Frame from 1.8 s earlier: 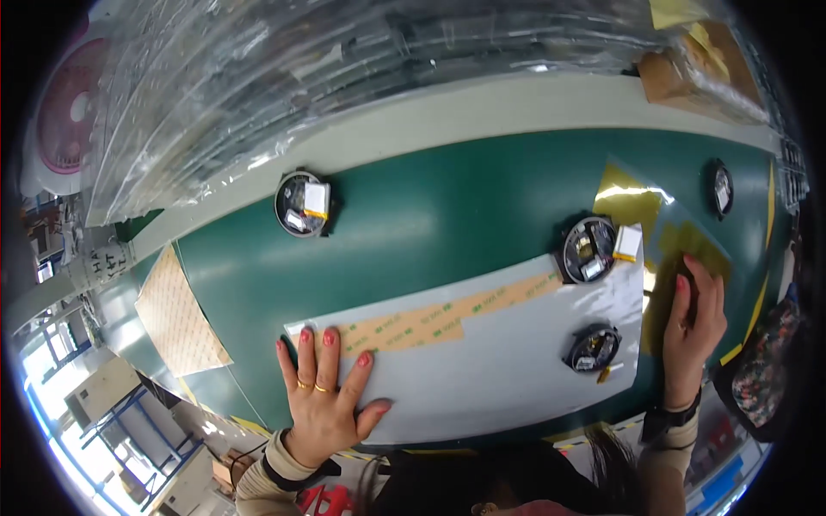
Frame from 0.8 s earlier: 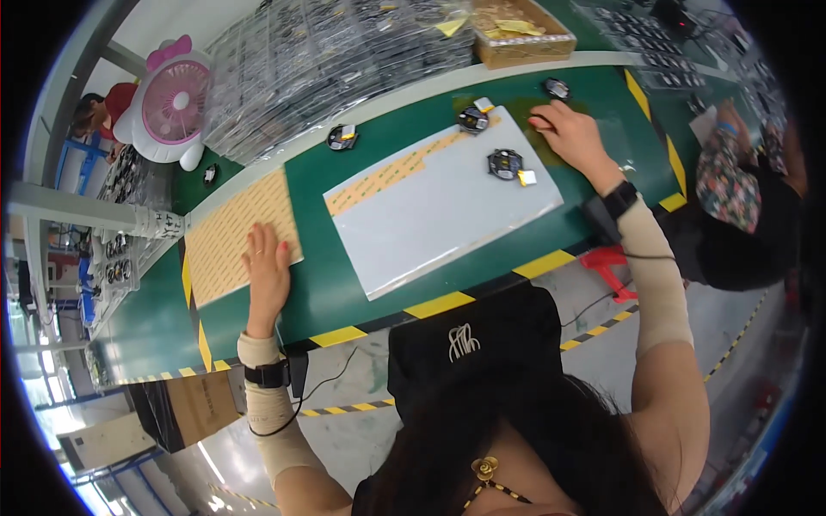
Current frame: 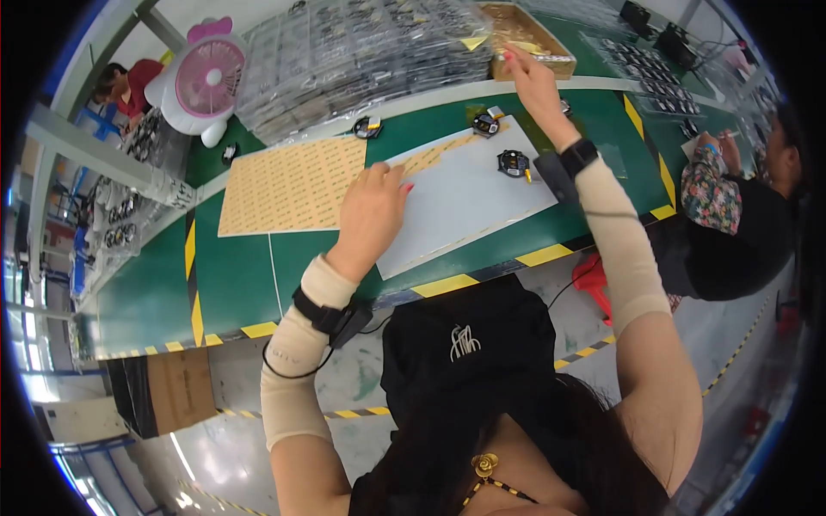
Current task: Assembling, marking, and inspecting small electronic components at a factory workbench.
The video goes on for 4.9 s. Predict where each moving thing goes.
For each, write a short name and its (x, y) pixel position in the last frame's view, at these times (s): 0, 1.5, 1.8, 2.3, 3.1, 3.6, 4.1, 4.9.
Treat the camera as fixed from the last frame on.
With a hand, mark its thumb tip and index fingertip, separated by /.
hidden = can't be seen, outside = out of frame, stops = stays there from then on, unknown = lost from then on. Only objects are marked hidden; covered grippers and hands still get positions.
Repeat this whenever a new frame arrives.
round black watch case with battery: (485, 124) (407, 154) (413, 155) (413, 157) (418, 162) (418, 161) (424, 166) (419, 158)
metal tweezers with yellow end: hidden (483, 125) (464, 138) (468, 149) (471, 146) (554, 53) (517, 88) (440, 167)
small tan adhesive square: hidden (435, 146) (413, 158) (415, 161) (417, 166) hidden hidden hidden
left hand: (405, 193)/(396, 170) (392, 144)/(417, 146) (403, 147)/(423, 147) (410, 154)/(425, 148) (404, 148)/(430, 150) (406, 149)/(430, 143) (418, 155)/(430, 145) (411, 148)/(417, 143)
right hand: (501, 62)/(499, 56) (480, 115)/(467, 118) (458, 130)/(446, 134) (458, 151)/(447, 145) (456, 150)/(445, 148) (557, 48)/(548, 43) (455, 141)/(428, 133) (439, 153)/(428, 140)

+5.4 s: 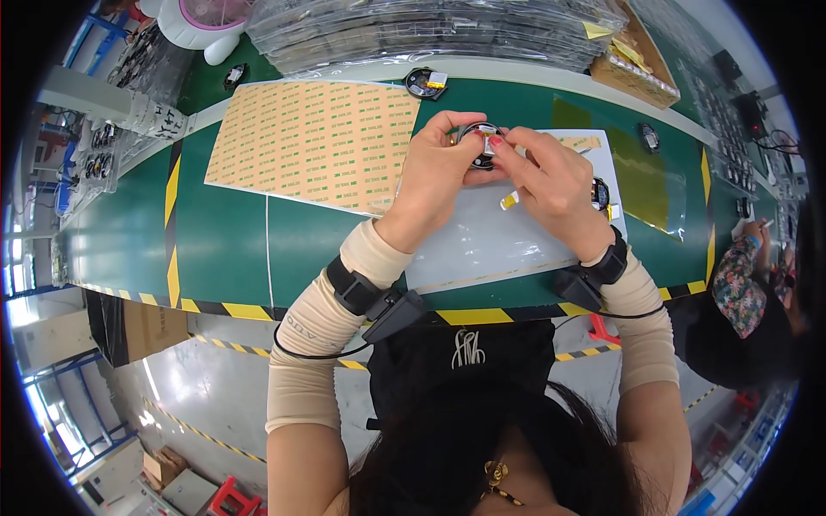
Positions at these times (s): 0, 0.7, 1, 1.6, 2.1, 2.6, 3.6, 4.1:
round black watch case with battery: (481, 146) (491, 138) (489, 138) (509, 148) (503, 142) (662, 128) (648, 114) (648, 114)
metal tweezers with yellow end: (519, 195) (521, 196) (524, 187) (528, 171) (531, 157) (553, 148) (591, 135) (534, 132)
left hand: (477, 130)/(484, 122) (481, 133)/(495, 115) (490, 141)/(504, 120) (497, 141)/(520, 127) (483, 139)/(503, 119) (486, 133)/(500, 126) (472, 206)/(489, 161) (471, 204)/(461, 164)
right hand: (511, 164)/(498, 144) (516, 154)/(505, 139) (512, 155)/(504, 131) (516, 157)/(515, 140) (509, 158)/(519, 135) (647, 127)/(663, 123) (599, 112)/(583, 112) (536, 121)/(522, 114)

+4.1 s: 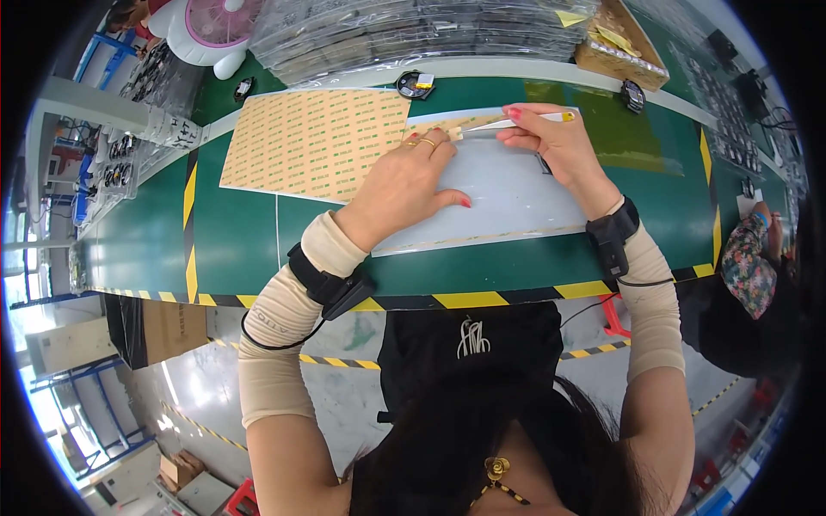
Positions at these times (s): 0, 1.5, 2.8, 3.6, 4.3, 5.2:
round black watch case with battery: (414, 85) (509, 151) (464, 154) (465, 168) (465, 172) (464, 164)
metal tweezers with yellow end: (519, 121) (505, 206) (535, 151) (527, 165) (532, 158) (530, 152)
small tan adhesive square: (456, 133) (482, 253) hidden (460, 172) (461, 177) (460, 169)
left hand: (462, 193)/(451, 156) (502, 162)/(514, 122) (462, 153)/(481, 139) (461, 140)/(486, 153) (464, 136)/(489, 160) (456, 128)/(485, 148)
right hand: (519, 110)/(507, 106) (511, 161)/(497, 172) (534, 134)/(518, 138) (518, 166)/(506, 163) (522, 157)/(506, 156) (525, 144)/(510, 145)

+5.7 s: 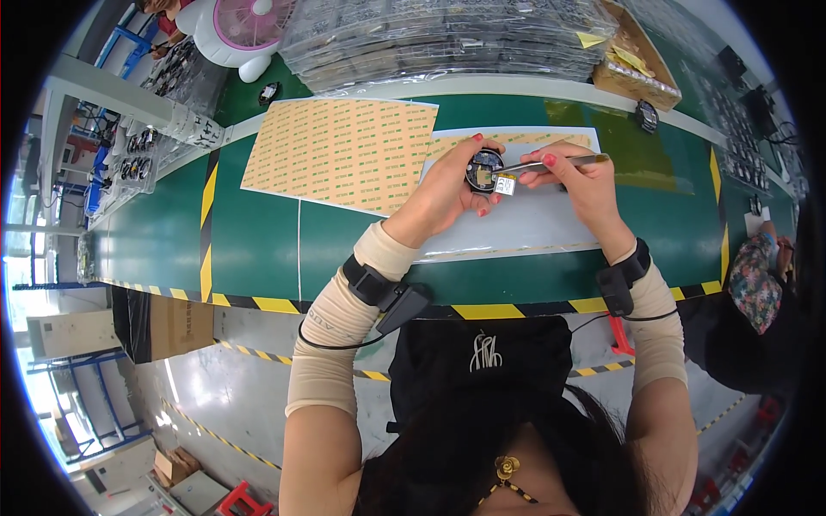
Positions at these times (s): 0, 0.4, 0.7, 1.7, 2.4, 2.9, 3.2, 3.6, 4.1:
round black watch case with battery: (484, 172) (480, 172) (468, 169) (470, 168) (485, 162) (480, 152) (492, 161) (487, 158) (487, 150)
metal tweezers with yellow end: (552, 163) (669, 95) (658, 73) (568, 177) hidden hidden hidden hidden hidden
left hand: (476, 136)/(505, 155) (467, 136)/(492, 154) (466, 137)/(491, 150) (461, 135)/(487, 144) (457, 139)/(487, 138) (462, 128)/(490, 123) (478, 137)/(507, 136) (470, 135)/(498, 133) (467, 132)/(491, 121)
right hand: (551, 152)/(535, 153) (682, 97)/(669, 84) (653, 67)/(649, 71) (566, 163)/(571, 161) (506, 177)/(510, 157) (502, 180)/(502, 154) (512, 186)/(511, 157) (509, 176)/(507, 151) (503, 169)/(508, 147)

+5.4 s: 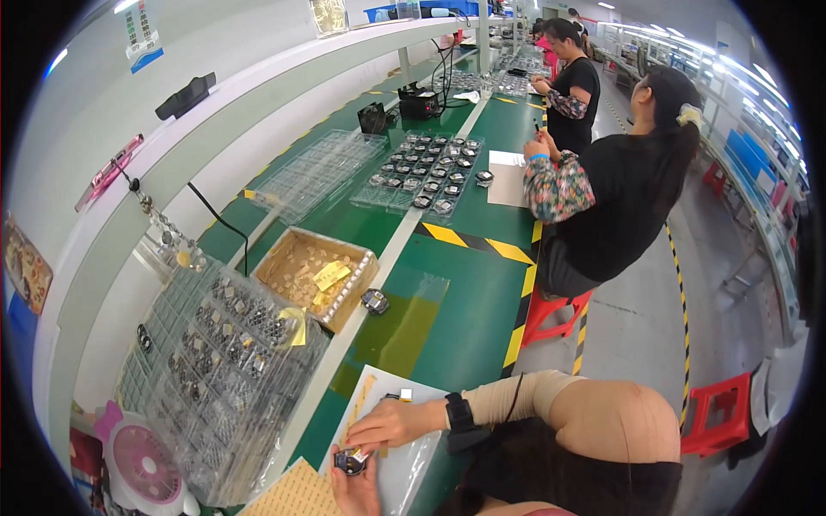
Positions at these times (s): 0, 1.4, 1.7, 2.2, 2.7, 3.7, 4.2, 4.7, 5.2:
round black watch case with battery: (350, 459) outside outside outside outside (318, 481) (335, 451) (352, 439) (354, 445)
metal tweezers with yellow end: hidden hidden hidden hidden (167, 347) (490, 195) (467, 256) (432, 341) (386, 435)
small blue box: hidden hidden hidden hidden hidden (464, 202) (478, 247) hidden hidden
left hand: (332, 470)/(333, 446) outside outside outside outside (297, 488)/(303, 464) (310, 461)/(320, 439) (334, 441)/(338, 423) (344, 445)/(342, 431)

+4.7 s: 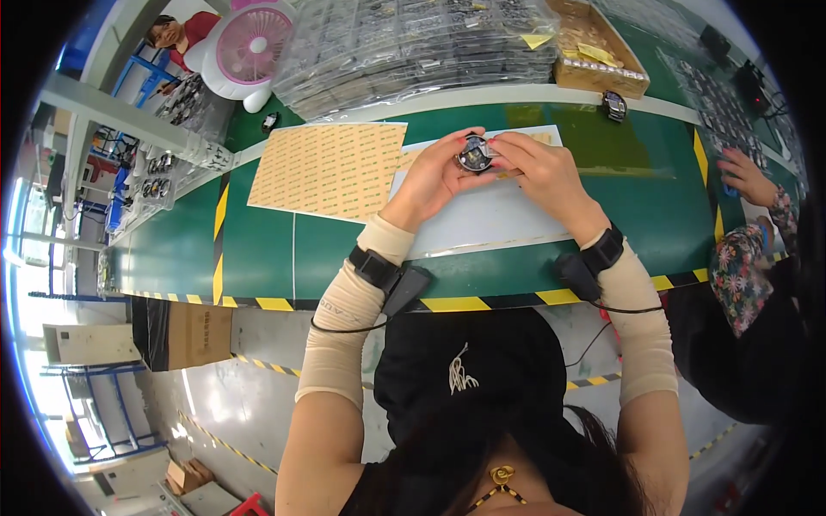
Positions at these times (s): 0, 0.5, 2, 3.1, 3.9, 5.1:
round black watch case with battery: (474, 154) (457, 152) (480, 150) (482, 148) (496, 152) (613, 141)
metal tweezers with yellow end: (629, 182) (505, 184) (539, 147) (522, 148) hidden (461, 189)
left hand: (457, 136)/(480, 130) (460, 150)/(474, 140) (475, 153)/(498, 140) (457, 136)/(491, 138) (470, 150)/(498, 142) (486, 114)/(479, 109)
right hand: (505, 162)/(496, 143) (502, 162)/(494, 148) (501, 164)/(501, 155) (494, 161)/(496, 165) (496, 171)/(494, 161) (439, 181)/(437, 170)

